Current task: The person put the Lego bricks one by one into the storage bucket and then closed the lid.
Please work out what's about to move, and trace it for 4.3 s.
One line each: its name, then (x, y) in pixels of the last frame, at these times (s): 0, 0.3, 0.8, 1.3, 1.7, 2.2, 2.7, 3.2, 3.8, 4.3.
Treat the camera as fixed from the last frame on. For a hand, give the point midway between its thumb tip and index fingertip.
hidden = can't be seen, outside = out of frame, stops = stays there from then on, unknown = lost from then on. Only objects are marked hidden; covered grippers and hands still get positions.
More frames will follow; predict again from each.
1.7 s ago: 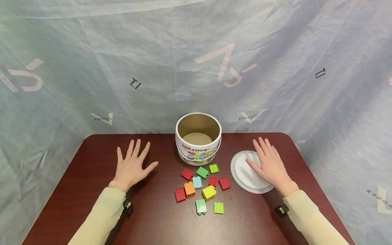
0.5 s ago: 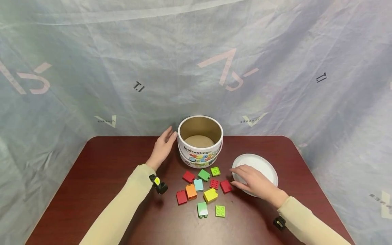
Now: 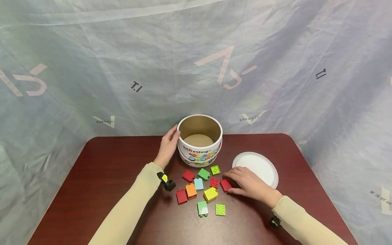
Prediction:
red Lego brick: (225, 185) (226, 185) (226, 185) (226, 185) (226, 185) (227, 185) (228, 185) (228, 178) (228, 159) (224, 143)
right hand: (226, 183) (227, 185) (229, 184) (228, 185) (228, 185) (228, 186) (228, 186) (230, 179) (230, 163) (227, 145)

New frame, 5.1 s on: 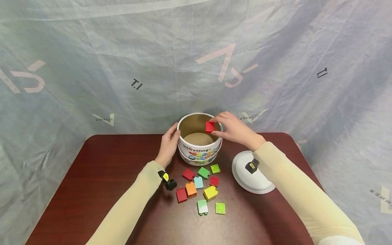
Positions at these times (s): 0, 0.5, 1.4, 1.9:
red Lego brick: (210, 127) (203, 125) (198, 143) hidden
right hand: (211, 129) (204, 127) (200, 129) (207, 128)

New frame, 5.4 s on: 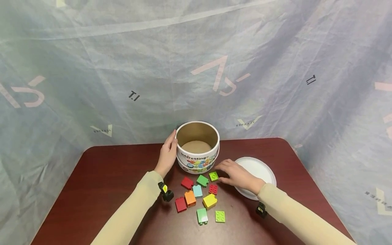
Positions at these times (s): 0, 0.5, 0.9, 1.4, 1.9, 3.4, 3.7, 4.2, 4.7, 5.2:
lime green Lego brick: (214, 176) (213, 176) (214, 176) (213, 177) (215, 177) (218, 168) (216, 161) (212, 151) (209, 142) (206, 138)
right hand: (217, 175) (214, 176) (215, 176) (215, 178) (217, 178) (220, 169) (218, 162) (214, 153) (212, 144) (208, 139)

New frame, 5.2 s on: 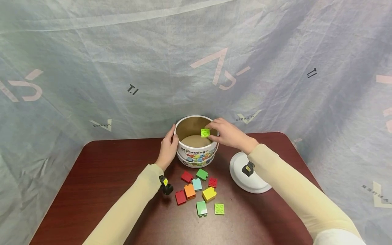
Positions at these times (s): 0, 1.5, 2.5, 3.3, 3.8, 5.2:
lime green Lego brick: (205, 133) (198, 131) hidden (206, 146) stops
right hand: (208, 134) (200, 131) (205, 132) (214, 147) (216, 158) (219, 179)

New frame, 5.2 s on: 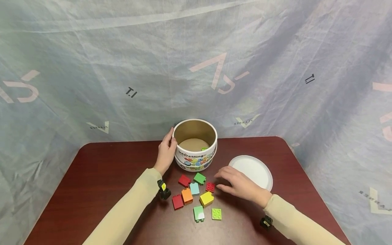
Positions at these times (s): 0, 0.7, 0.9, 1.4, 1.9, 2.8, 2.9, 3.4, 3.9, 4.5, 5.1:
red studded square Lego brick: (210, 187) (210, 187) (210, 187) (210, 187) (210, 187) (214, 181) (214, 178) (213, 168) (209, 149) (205, 140) (203, 137)
right hand: (216, 183) (213, 189) (212, 189) (211, 189) (211, 189) (215, 182) (215, 179) (214, 170) (210, 151) (207, 141) (204, 138)

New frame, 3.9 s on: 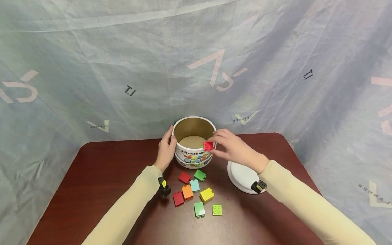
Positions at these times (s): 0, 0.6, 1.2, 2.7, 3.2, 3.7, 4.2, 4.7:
red studded square Lego brick: (208, 146) (204, 137) (202, 135) hidden hidden hidden hidden hidden
right hand: (210, 148) (206, 138) (204, 135) (206, 133) (210, 138) (214, 149) (217, 164) (217, 176)

